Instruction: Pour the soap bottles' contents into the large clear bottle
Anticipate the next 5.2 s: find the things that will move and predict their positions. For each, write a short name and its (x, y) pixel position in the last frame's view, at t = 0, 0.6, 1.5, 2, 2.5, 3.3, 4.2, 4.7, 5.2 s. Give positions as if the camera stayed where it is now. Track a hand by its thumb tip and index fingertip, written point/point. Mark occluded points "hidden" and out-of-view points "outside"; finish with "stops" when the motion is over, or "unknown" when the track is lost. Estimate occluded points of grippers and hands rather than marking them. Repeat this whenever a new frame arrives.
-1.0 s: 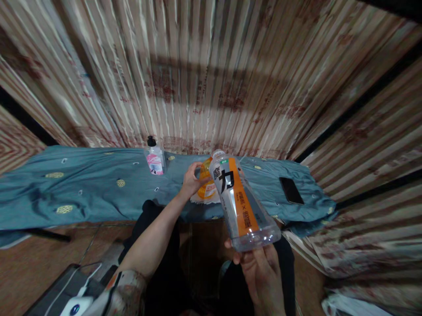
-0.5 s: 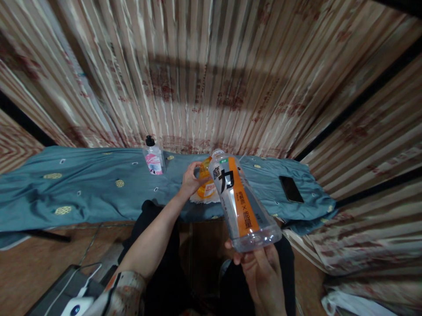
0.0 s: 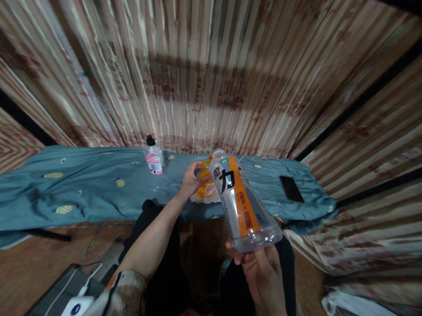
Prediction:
left hand: (211, 177)/(203, 166) (211, 177)/(203, 166) (212, 177)/(203, 166) (210, 177)/(203, 166) (209, 177)/(203, 166) (209, 177)/(203, 167) (205, 170)/(204, 167) stops

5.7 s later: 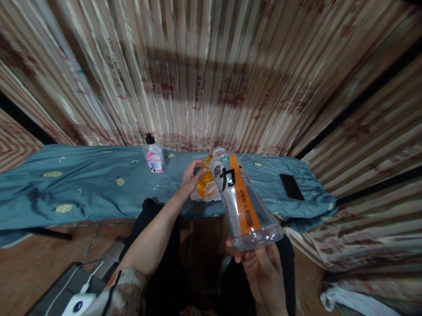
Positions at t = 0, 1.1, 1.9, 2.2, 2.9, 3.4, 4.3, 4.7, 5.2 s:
right hand: (254, 235)/(248, 220) (253, 235)/(249, 225) (254, 236)/(250, 234) (254, 236)/(249, 233) (254, 237)/(249, 233) (253, 237)/(251, 230) (252, 235)/(250, 229) (252, 235)/(248, 223) (254, 237)/(248, 230)

